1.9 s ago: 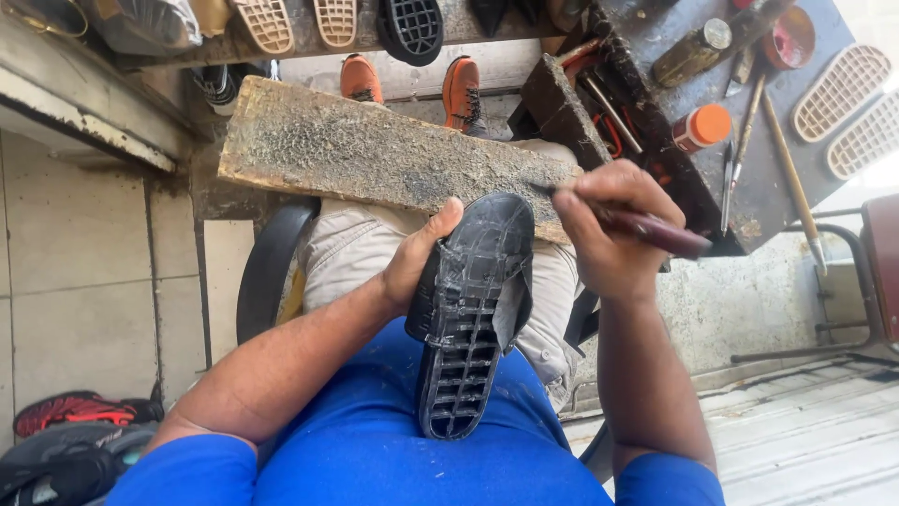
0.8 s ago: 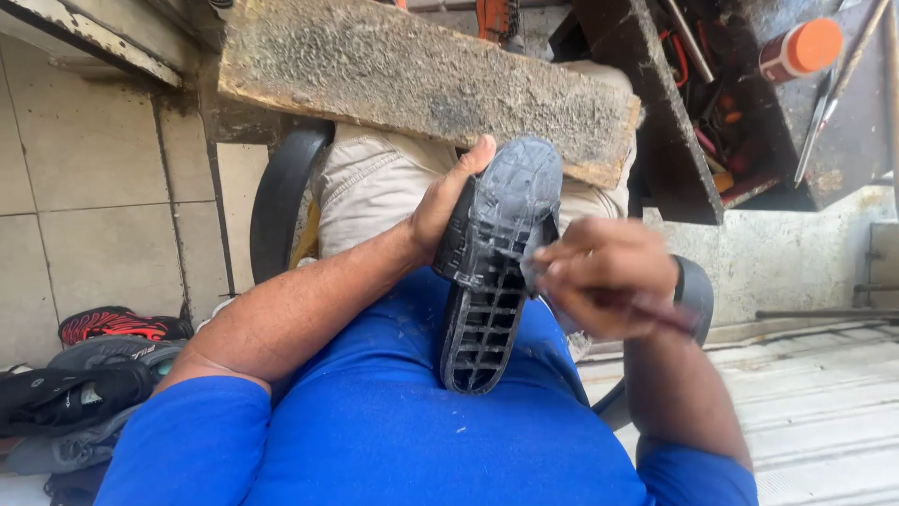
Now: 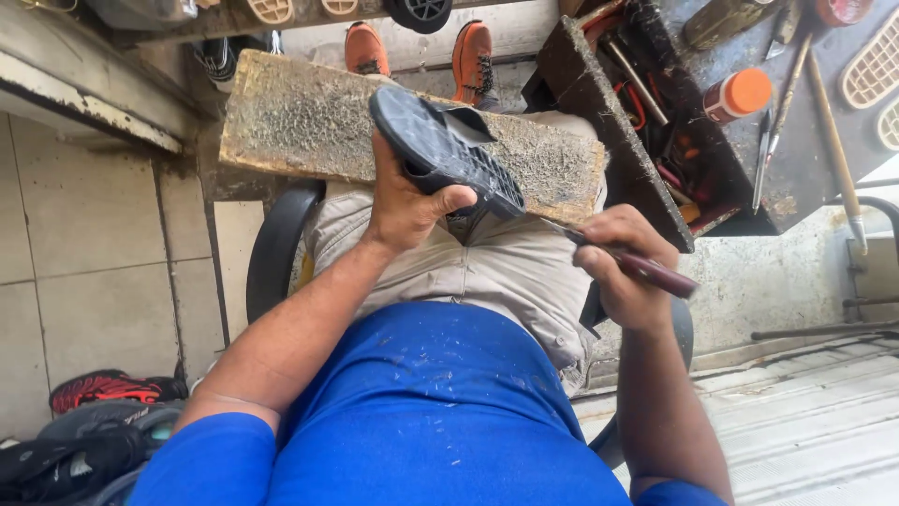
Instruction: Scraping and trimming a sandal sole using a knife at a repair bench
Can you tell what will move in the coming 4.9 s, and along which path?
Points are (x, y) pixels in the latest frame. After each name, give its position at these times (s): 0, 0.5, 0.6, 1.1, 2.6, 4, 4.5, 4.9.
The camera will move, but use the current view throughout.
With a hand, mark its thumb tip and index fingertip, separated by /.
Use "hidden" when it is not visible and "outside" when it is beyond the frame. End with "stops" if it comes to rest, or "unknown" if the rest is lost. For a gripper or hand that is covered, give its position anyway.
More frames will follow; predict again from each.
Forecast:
black slide sandal: (447, 155) (426, 211) (426, 223) (433, 244) (435, 241) (433, 230) (428, 196) (443, 277)
knife with maroon handle: (621, 259) (539, 235) (516, 272) (531, 250) (521, 279) (534, 268) (576, 266) (574, 277)
left hand: (481, 201)/(418, 119) (461, 257)/(423, 209) (467, 264)/(433, 221) (461, 281)/(454, 248) (468, 277)/(452, 261) (467, 266)/(444, 245) (445, 226)/(416, 183) (396, 208)/(462, 210)
right hand: (582, 251)/(587, 238) (500, 219)/(508, 209) (473, 246)/(480, 238) (492, 245)/(499, 238) (483, 261)/(492, 254) (495, 261)/(505, 251) (535, 255)/(548, 245) (531, 269)/(545, 256)

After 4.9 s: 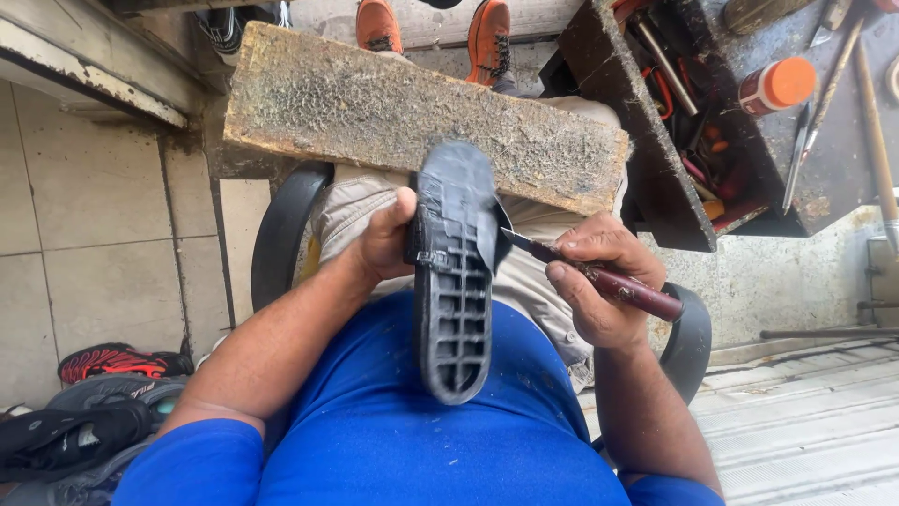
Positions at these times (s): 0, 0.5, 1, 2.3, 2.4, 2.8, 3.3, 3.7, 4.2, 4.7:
black slide sandal: (457, 270) (460, 321) stops
knife with maroon handle: (597, 277) (564, 319) (542, 370) (564, 357) (568, 356) (588, 336) (571, 331) (576, 334) (572, 323) (570, 326)
left hand: (410, 195)/(478, 200) (437, 255)/(476, 264) (437, 260)/(474, 268) (450, 258)/(477, 272) (449, 257)/(479, 271) (447, 258)/(481, 271) (448, 259)/(481, 272) (444, 260)/(481, 269) stops
right hand: (551, 266)/(566, 253) (500, 303)/(512, 295) (489, 354)/(492, 356) (508, 373)/(510, 368) (512, 373)/(513, 367) (523, 340)/(528, 333) (510, 323)/(519, 312) (513, 322)/(521, 316) (518, 312)/(529, 305) (514, 311)/(524, 304)

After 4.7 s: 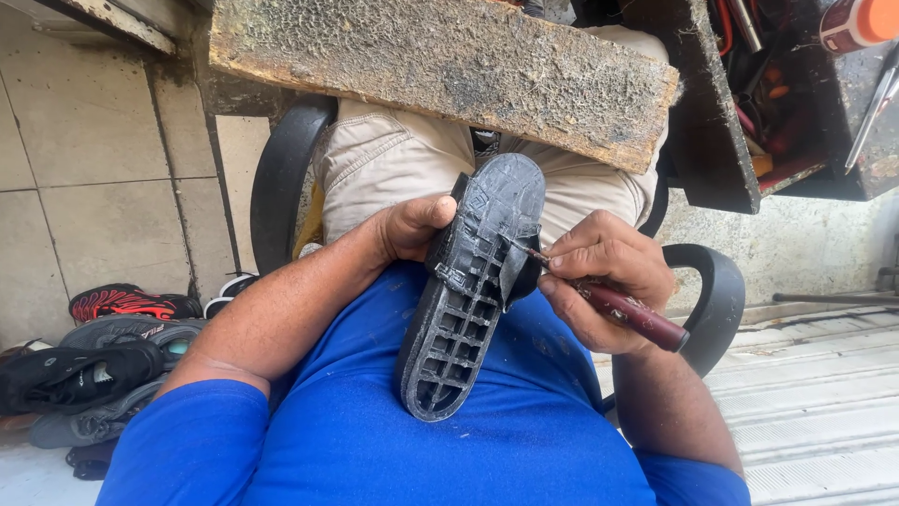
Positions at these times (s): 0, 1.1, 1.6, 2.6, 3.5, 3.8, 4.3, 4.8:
knife with maroon handle: (601, 297) (589, 284) (590, 281) (588, 272) (583, 275) (585, 270) (587, 239) (554, 275)
right hand: (538, 276)/(550, 269) (528, 266)/(541, 260) (528, 263)/(541, 257) (530, 257)/(542, 248) (524, 267)/(537, 256) (526, 258)/(537, 248) (534, 231)/(548, 220) (508, 246)/(510, 249)

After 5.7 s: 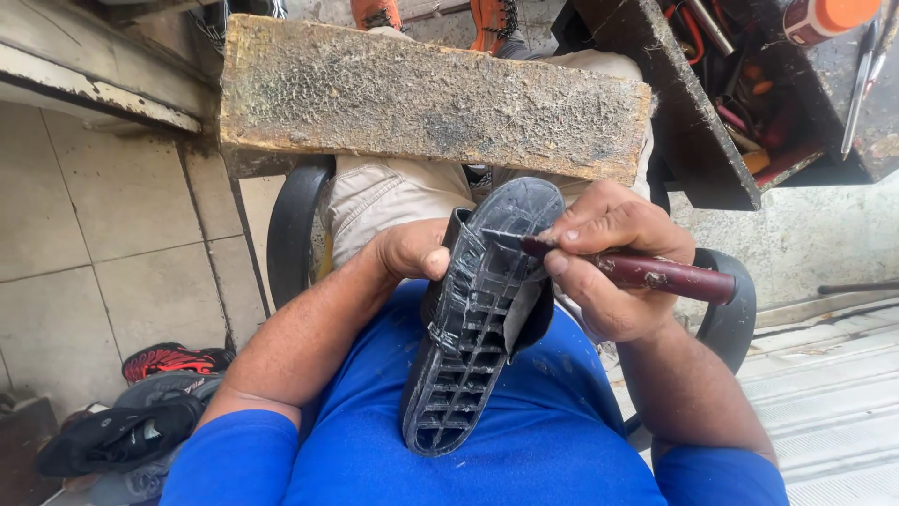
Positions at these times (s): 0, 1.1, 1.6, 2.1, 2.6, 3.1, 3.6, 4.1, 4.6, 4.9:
black slide sandal: (482, 312) (482, 317) (481, 317) (481, 318) (480, 319) (477, 314) (460, 309) (436, 305) (475, 271) (495, 244)
knife with maroon handle: (615, 267) (624, 277) (615, 273) (608, 261) (606, 251) (590, 279) (635, 282) (822, 212) (811, 217) (773, 225)
left hand: (453, 278)/(502, 262) (463, 275)/(508, 261) (462, 271)/(508, 258) (464, 267)/(510, 254) (468, 261)/(512, 254) (458, 256)/(497, 254) (434, 246)/(486, 249) (427, 250)/(490, 236) (439, 239)/(489, 214) (449, 239)/(490, 218)
right hand: (546, 263)/(561, 249) (547, 275)/(564, 265) (550, 268)/(563, 260) (541, 262)/(556, 253) (542, 253)/(555, 245) (524, 276)/(538, 266) (571, 272)/(583, 266) (768, 176)/(782, 179) (772, 185)/(778, 198) (764, 192)/(759, 204)

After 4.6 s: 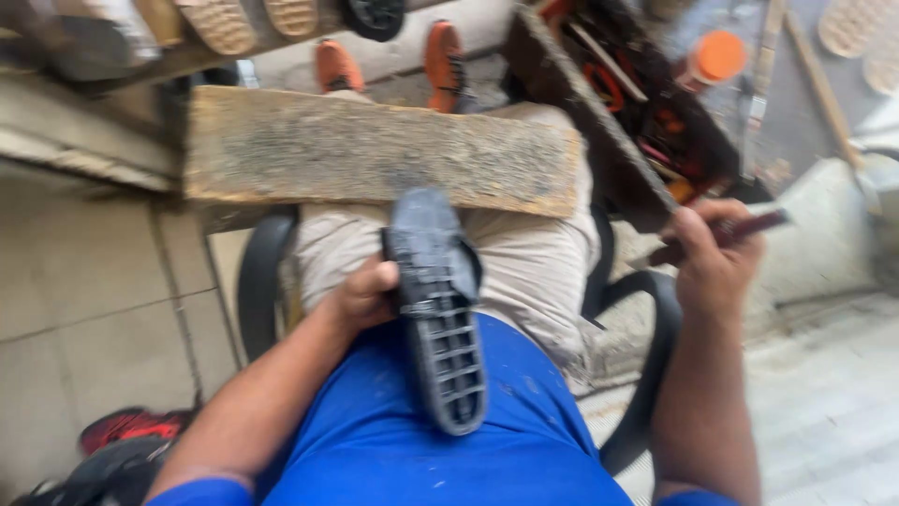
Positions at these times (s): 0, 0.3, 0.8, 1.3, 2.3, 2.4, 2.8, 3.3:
black slide sandal: (437, 306) (452, 278) (451, 313) (456, 326) (292, 39) outside outside outside
knife with maroon handle: (719, 236) (687, 245) (576, 292) (565, 393) (649, 240) (652, 238) (620, 224) (587, 201)
left hand: (395, 275)/(443, 251) (403, 274)/(441, 253) (404, 285)/(450, 274) (408, 303)/(457, 292) (323, 87)/(319, 22) (322, 5)/outside outside outside
right hand: (684, 211)/(691, 222) (676, 218)/(674, 227) (528, 303)/(542, 286) (525, 402)/(525, 400) (602, 231)/(617, 229) (604, 229)/(617, 228) (581, 220)/(593, 216) (557, 195)/(567, 193)

